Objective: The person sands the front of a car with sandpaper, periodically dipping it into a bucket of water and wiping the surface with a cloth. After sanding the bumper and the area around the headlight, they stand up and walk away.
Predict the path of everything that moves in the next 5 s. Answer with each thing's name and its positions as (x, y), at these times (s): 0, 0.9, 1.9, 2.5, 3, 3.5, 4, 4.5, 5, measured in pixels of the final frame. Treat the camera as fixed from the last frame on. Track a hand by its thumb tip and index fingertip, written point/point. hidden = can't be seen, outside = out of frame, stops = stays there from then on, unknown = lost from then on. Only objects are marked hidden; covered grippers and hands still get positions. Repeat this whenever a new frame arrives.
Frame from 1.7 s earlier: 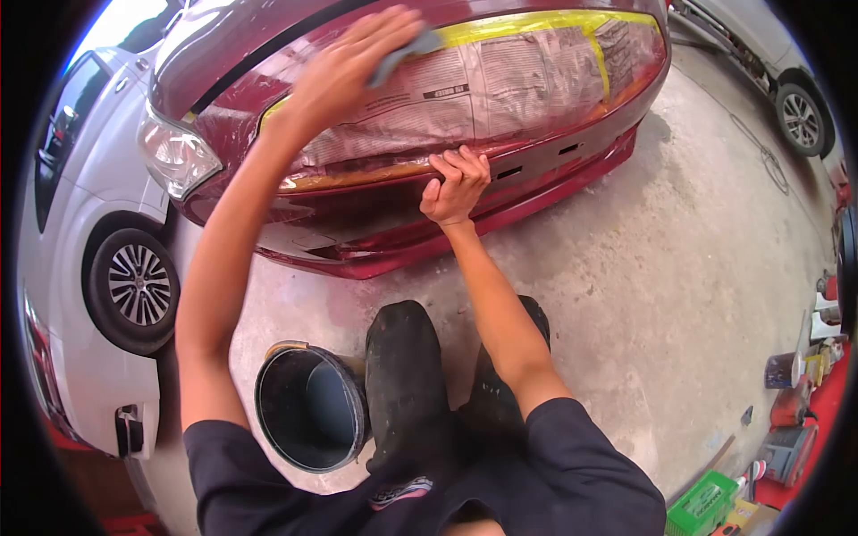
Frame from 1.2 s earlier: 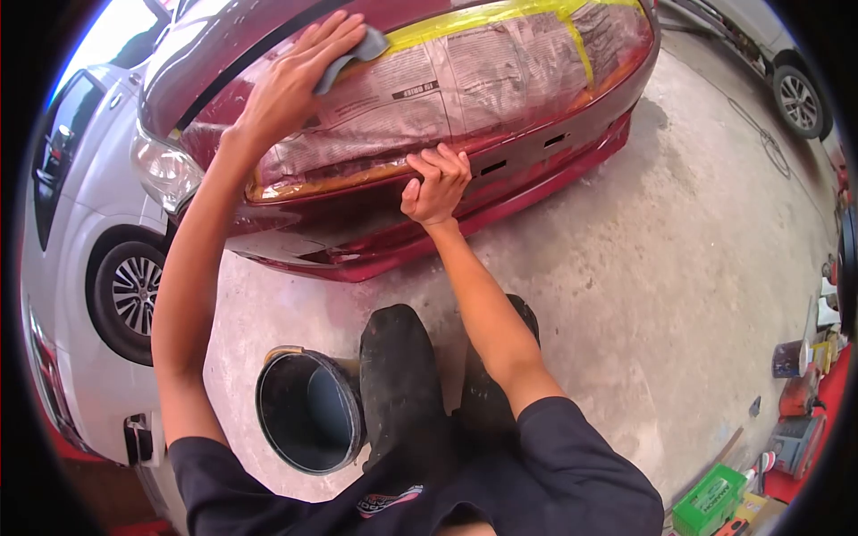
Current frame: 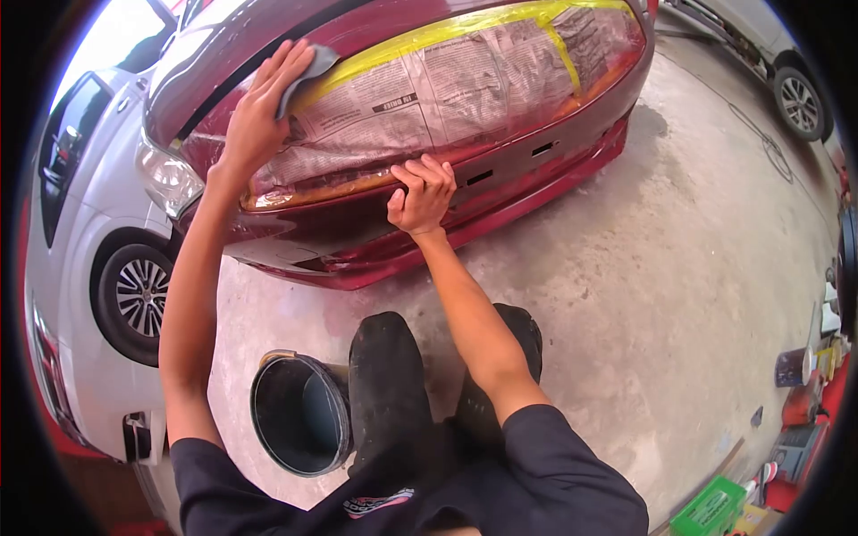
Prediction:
gray sandpaper: (308, 70) (217, 123) (343, 39) (188, 145) (218, 140) (301, 66) (231, 118) (253, 94) (326, 54)
left hand: (312, 82)/(330, 38) (233, 131)/(228, 95) (319, 57)/(329, 22) (190, 158)/(178, 140) (230, 165)/(210, 135) (281, 95)/(273, 57) (231, 136)/(219, 114) (264, 117)/(248, 86) (303, 73)/(308, 38)

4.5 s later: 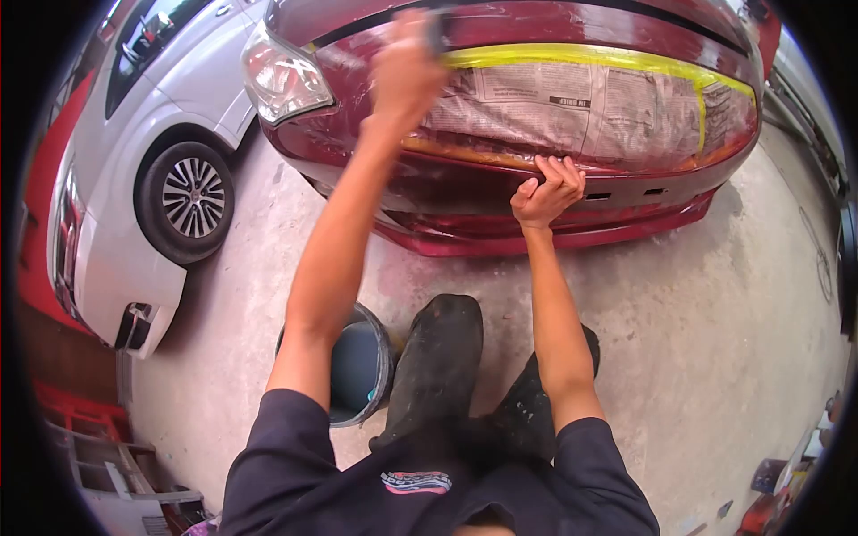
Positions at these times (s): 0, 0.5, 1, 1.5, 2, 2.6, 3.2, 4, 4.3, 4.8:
gray sandpaper: (437, 29) (526, 28) (414, 42) (391, 48) (478, 35) (229, 196) (272, 334) (284, 307) (301, 306) (292, 312)
black bucket: (349, 364) (349, 364) (349, 364) (349, 364) (349, 364) (349, 364) (319, 374) (332, 364) (340, 360) (340, 360)
blue cloth: hidden hidden hidden hidden hidden hidden hidden hidden (364, 372) (300, 320)
left hand: (441, 56)/(432, 20) (499, 35)/(512, 5) (399, 62)/(413, 21) (384, 59)/(402, 23) (456, 46)/(486, 11) (227, 209)/(226, 205) (265, 350)/(270, 345) (279, 320)/(282, 307) (294, 312)/(301, 310) (296, 310)/(313, 312)

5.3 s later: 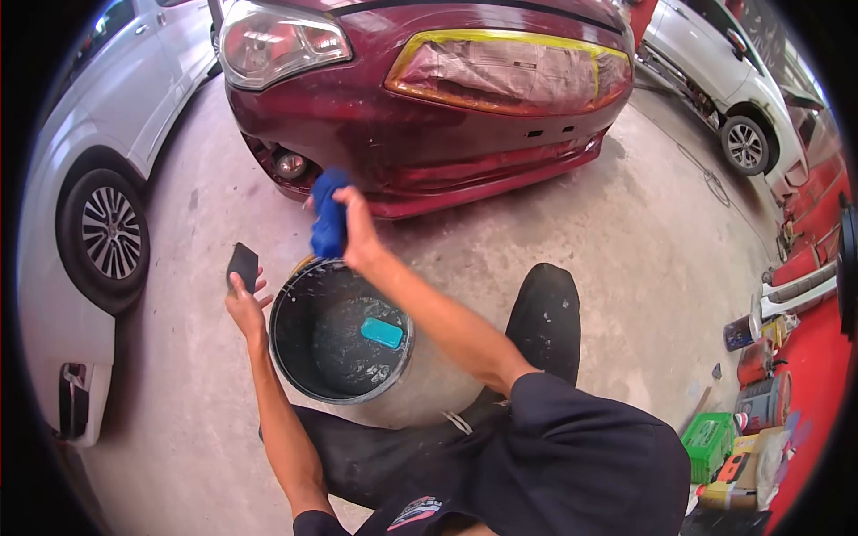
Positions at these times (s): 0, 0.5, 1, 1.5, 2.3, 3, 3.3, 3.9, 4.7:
gray sandpaper: (243, 267) (291, 265) (290, 266) (289, 265) (287, 268) (293, 259) stops
blue cloth: (328, 214) (371, 19) (301, 91) (362, 24) (593, 41) (397, 12) (307, 82) (339, 81) (364, 38)
left hand: (232, 269)/(250, 264) (289, 270)/(285, 278) (286, 272)/(282, 273) (285, 265)/(280, 271) (286, 265)/(277, 268) (293, 267)/(282, 261) stops
right hand: (337, 189)/(320, 193) (368, 26)/(370, 9) (315, 98)/(297, 91) (368, 37)/(355, 20) (594, 27)/(604, 23) (381, 29)/(396, 4) (310, 107)/(302, 90) (351, 106)/(343, 85) (368, 48)/(369, 33)

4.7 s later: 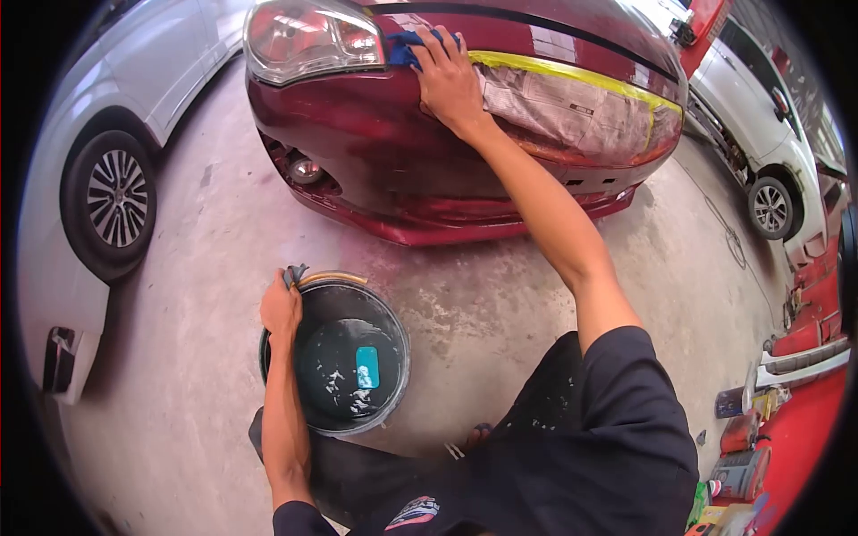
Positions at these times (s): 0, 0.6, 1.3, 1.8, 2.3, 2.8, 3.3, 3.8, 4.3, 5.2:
gray sandpaper: (294, 275) (309, 338) (326, 316) (316, 306) (329, 196) (371, 45) (391, 37) (378, 34) (385, 33) (549, 47)
blue cloth: (405, 48) (330, 346) (365, 372) stops
left hand: (291, 285)/(282, 275) (306, 345)/(312, 349) (322, 300)/(328, 307) (309, 299)/(319, 303) (275, 283)/(275, 287) (281, 289)/(280, 295) stops
right hand: (408, 59)/(412, 41) (317, 348)/(333, 345) (321, 303)/(332, 308) (313, 301)/(309, 295) (337, 368)/(336, 360) (376, 52)/(361, 24) (401, 66)/(398, 31) (383, 57)/(370, 28) (393, 55)/(390, 21) (528, 52)/(550, 33)

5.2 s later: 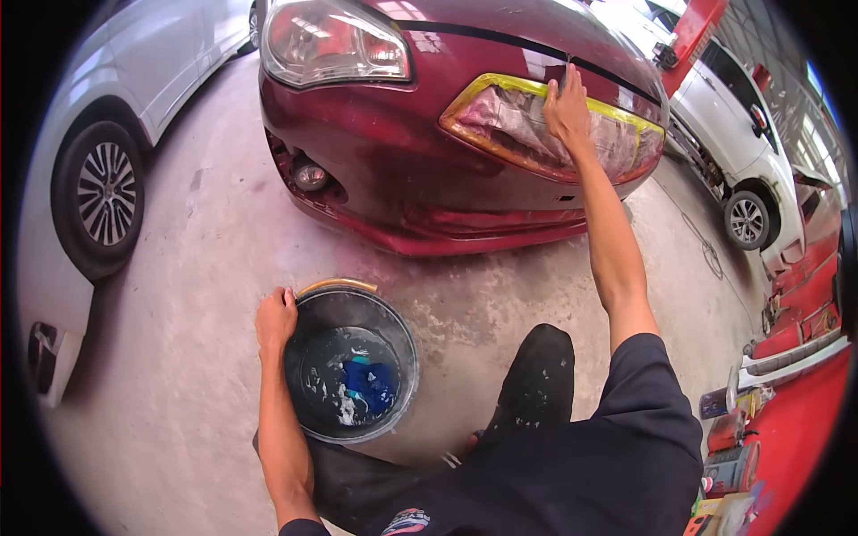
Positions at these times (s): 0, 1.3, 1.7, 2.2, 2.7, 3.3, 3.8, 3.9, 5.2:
gray sandpaper: (558, 75) (548, 62) (575, 69) (597, 77) (531, 63) (557, 61) (589, 75) (622, 87) (619, 89)
right hand: (538, 79)/(559, 62) (537, 75)/(561, 60) (566, 81)/(583, 74) (586, 79)/(599, 80) (528, 73)/(551, 56) (544, 68)/(566, 63) (583, 84)/(599, 74) (605, 88)/(616, 84) (616, 96)/(626, 89)

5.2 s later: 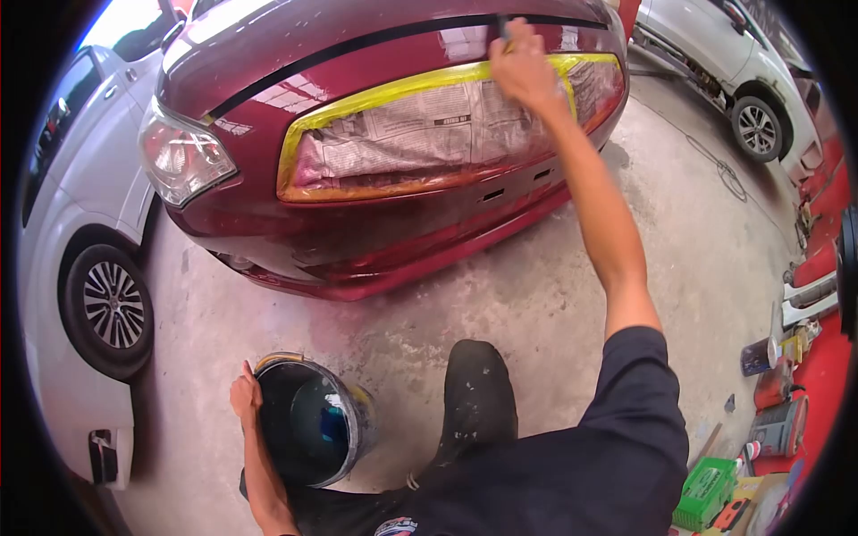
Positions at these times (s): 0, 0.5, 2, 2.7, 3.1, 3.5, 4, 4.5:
gray sandpaper: (504, 29) (527, 29) (507, 42) (557, 33) (569, 28) (538, 22) (529, 32) (551, 26)
right hand: (500, 41)/(517, 24) (501, 43)/(526, 35) (476, 51)/(510, 44) (524, 36)/(547, 38) (543, 32)/(559, 37) (526, 23)/(544, 24) (524, 43)/(538, 37) (528, 33)/(547, 34)

